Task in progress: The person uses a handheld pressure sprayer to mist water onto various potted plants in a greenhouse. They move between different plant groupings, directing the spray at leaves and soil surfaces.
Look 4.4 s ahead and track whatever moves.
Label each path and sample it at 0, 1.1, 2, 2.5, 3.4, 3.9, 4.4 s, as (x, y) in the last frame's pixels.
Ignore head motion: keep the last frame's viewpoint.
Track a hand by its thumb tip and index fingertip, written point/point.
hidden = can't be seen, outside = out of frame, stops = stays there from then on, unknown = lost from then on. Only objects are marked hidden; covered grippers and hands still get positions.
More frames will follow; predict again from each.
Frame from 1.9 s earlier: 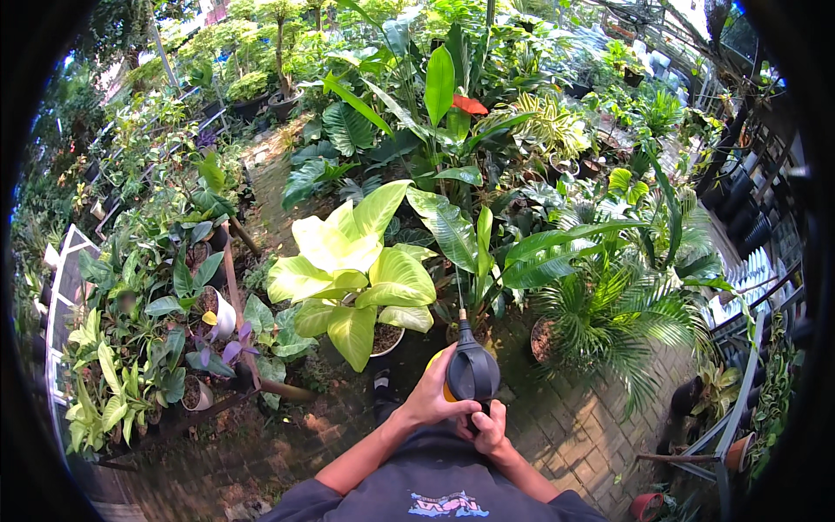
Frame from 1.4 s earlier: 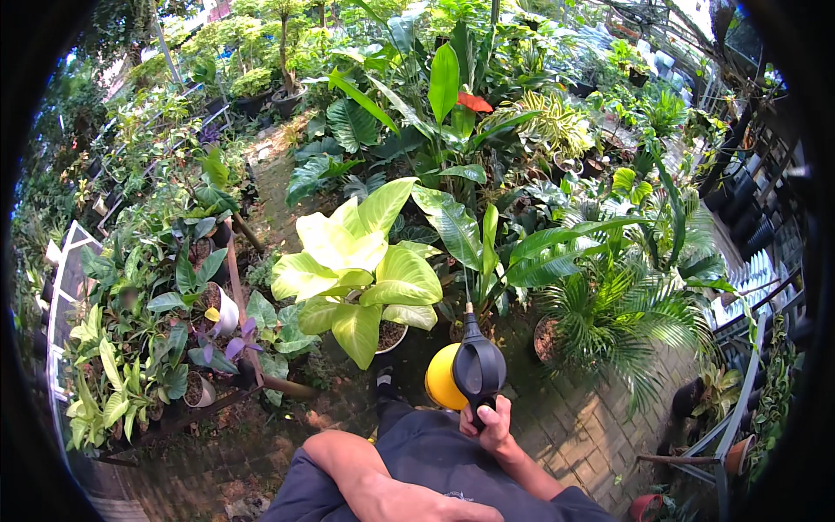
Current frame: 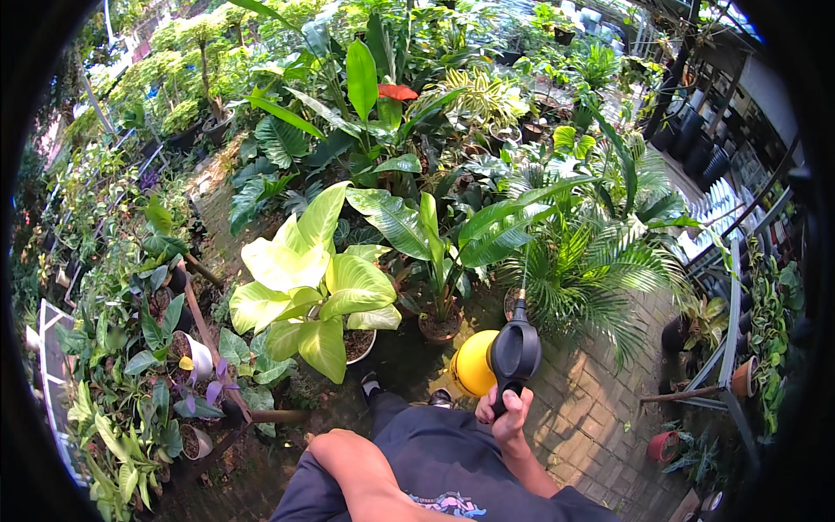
yellow and black pressure sprayer: (504, 356) (461, 321) (391, 326) (387, 324) (393, 329) (387, 322) (382, 324)
left hand: outside (175, 453)/(229, 438) (389, 304)/(420, 307) (383, 304)/(415, 303) (393, 316)/(421, 309) (381, 305)/(414, 297) (376, 307)/(406, 299)
right hand: (507, 393)/(491, 398) (450, 360)/(433, 366) (362, 348)/(353, 350) (355, 343)/(351, 342) (367, 345)/(352, 355) (362, 340)/(353, 351) (357, 343)/(349, 353)

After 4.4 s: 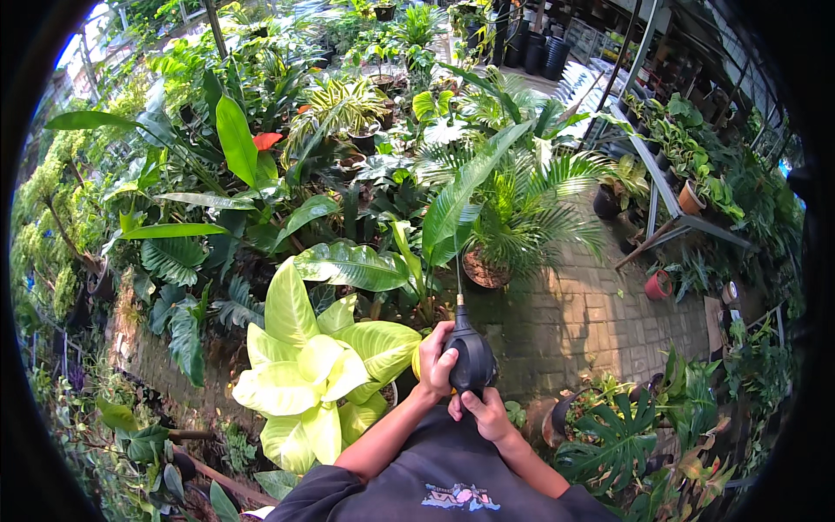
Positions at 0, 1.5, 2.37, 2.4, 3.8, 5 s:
yellow and black pressure sprayer: (467, 361) (522, 277) (546, 257) (546, 257) (580, 270) (581, 309)
left hand: (456, 353)/(460, 327) (518, 268)/(505, 253) (541, 248)/(529, 237) (541, 248)/(529, 237) (580, 257)/(573, 247) (584, 296)/(577, 281)
right hand: (465, 394)/(457, 407) (534, 303)/(526, 320) (558, 278)/(551, 295) (558, 278)/(551, 295) (583, 290)/(571, 310) (580, 334)/(566, 349)

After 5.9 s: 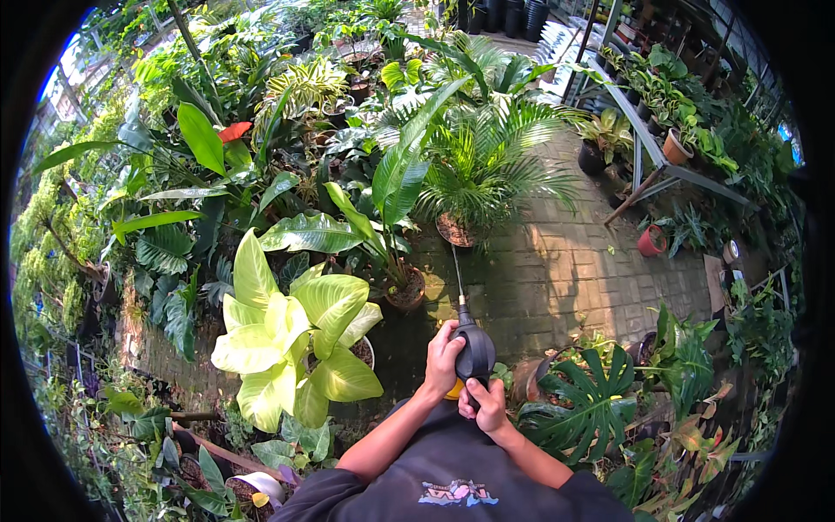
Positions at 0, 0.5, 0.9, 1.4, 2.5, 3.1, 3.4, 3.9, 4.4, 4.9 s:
yellow and black pressure sprayer: (471, 358) (465, 367) (470, 369) (448, 358) (443, 296) (461, 280) (458, 254) (461, 273) (464, 278) (468, 283)
left hand: (461, 339)/(465, 328) (448, 343)/(455, 346) (458, 346)/(462, 342) (439, 343)/(424, 332) (457, 250)/(434, 278) (470, 220)/(451, 251) (475, 225)/(454, 254) (465, 223)/(454, 251) (466, 220)/(453, 250) (463, 230)/(448, 262)
right hand: (470, 380)/(466, 398) (464, 376)/(465, 397) (472, 379)/(470, 401) (456, 375)/(460, 397) (452, 322)/(438, 303) (470, 303)/(454, 287) (467, 306)/(439, 286) (468, 300)/(472, 295) (471, 304)/(469, 298) (476, 286)/(484, 300)

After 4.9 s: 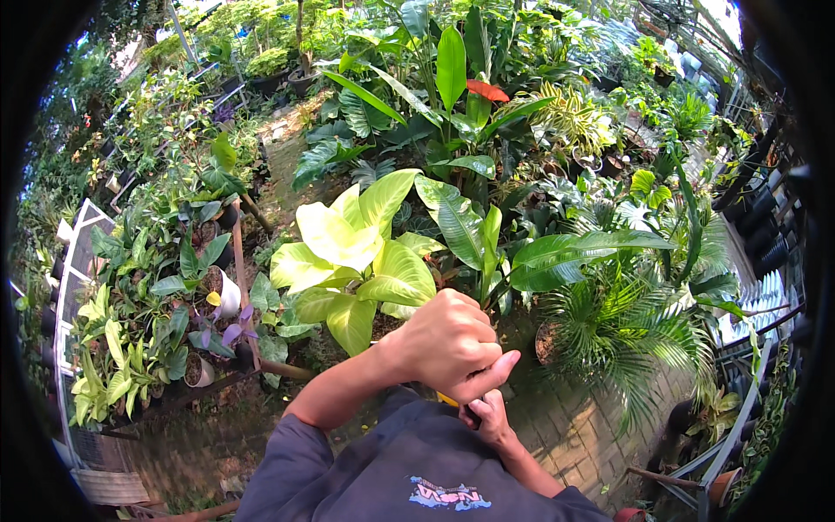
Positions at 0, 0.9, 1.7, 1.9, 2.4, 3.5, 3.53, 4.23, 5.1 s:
yellow and black pressure sprayer: (465, 389) (471, 383) (474, 369) (473, 368) (439, 360) (291, 367) (288, 367) (263, 339) (262, 249)
left hand: (501, 361)/(464, 363) (505, 372)/(486, 373) outside outside (427, 347)/(420, 330) (300, 343)/(294, 340) (296, 345)/(290, 343) (268, 314)/(261, 316) (276, 224)/(269, 225)
right hand: (472, 397)/(467, 410) (478, 391)/(469, 412) (484, 395)/(475, 409) (482, 399)/(472, 411) (451, 393)/(447, 407) (305, 374)/(307, 389) (300, 375)/(303, 390) (276, 346)/(277, 361) (272, 252)/(270, 271)

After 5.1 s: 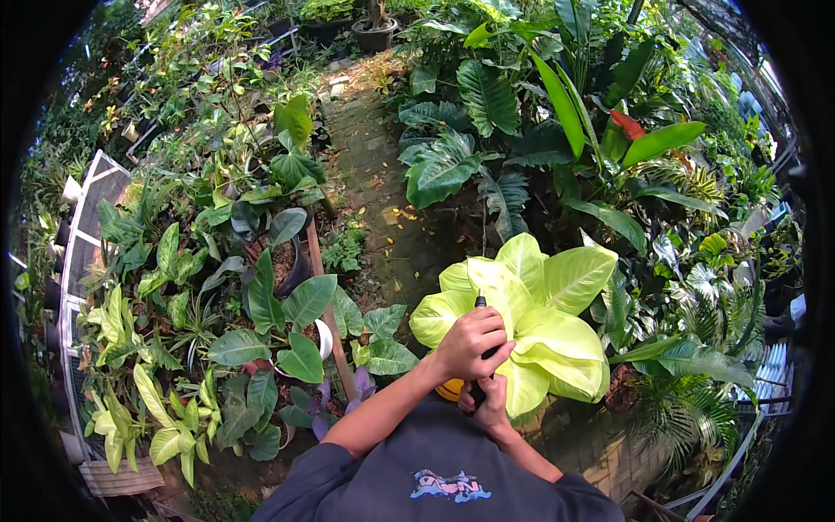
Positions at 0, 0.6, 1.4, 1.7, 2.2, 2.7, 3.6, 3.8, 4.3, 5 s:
yellow and black pressure sprayer: (471, 369) (462, 319) (402, 282) (396, 273) (421, 243) (436, 245) (473, 241) (488, 240) (493, 182) (472, 132)
left hand: (510, 348)/(498, 347) (502, 295)/(489, 296) (450, 263)/(424, 258) (445, 248)/(414, 247) (469, 219)/(432, 216) (481, 210)/(444, 206) (518, 248)/(484, 234) (525, 255)/(492, 237) (529, 194)/(500, 179) (503, 133)/(488, 124)
right hand: (484, 373)/(469, 387) (476, 324)/(459, 342) (415, 299)/(404, 311) (406, 292)/(402, 311) (407, 271)/(415, 276) (428, 262)/(436, 262) (468, 267)/(460, 280) (476, 264)/(466, 269) (483, 205)/(468, 217) (472, 150)/(456, 159)

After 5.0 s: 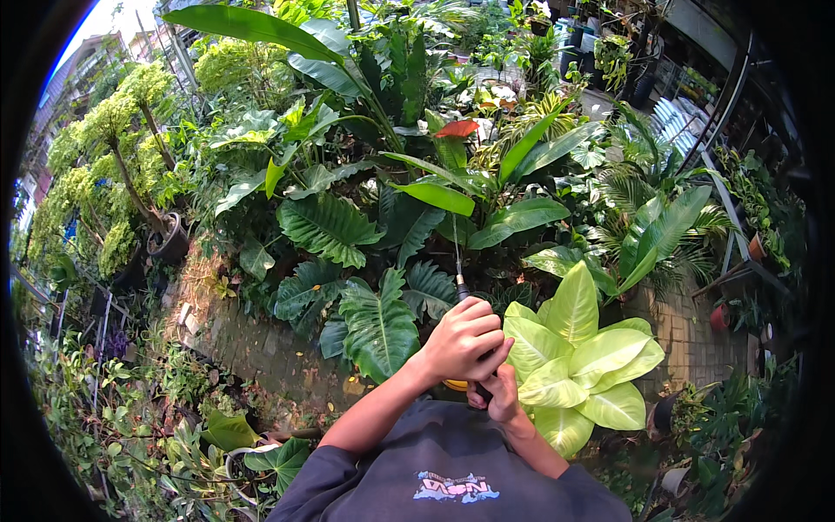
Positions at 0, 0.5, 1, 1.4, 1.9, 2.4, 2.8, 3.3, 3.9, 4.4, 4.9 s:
yellow and black pressure sprayer: (470, 358) (433, 348) (401, 347) (396, 306) (394, 276) (382, 258) (328, 257) (287, 271) (279, 296) (271, 295) (265, 297)
left hand: (510, 341)/(490, 346) (470, 339)/(453, 346) (432, 333)/(418, 340) (370, 296)/(361, 274) (369, 260)/(383, 254) (358, 242)/(372, 236) (307, 241)/(325, 234) (273, 249)/(292, 251) (271, 273)/(283, 277) (259, 274)/(272, 277) (254, 278)/(266, 280)
right hand: (485, 369)/(474, 385) (452, 369)/(447, 389) (418, 367)/(418, 386) (408, 344)/(406, 358) (404, 311)/(406, 326) (392, 294)/(393, 307) (334, 292)/(339, 305) (284, 304)/(286, 318) (277, 318)/(275, 334) (270, 319)/(270, 335) (262, 321)/(263, 336)

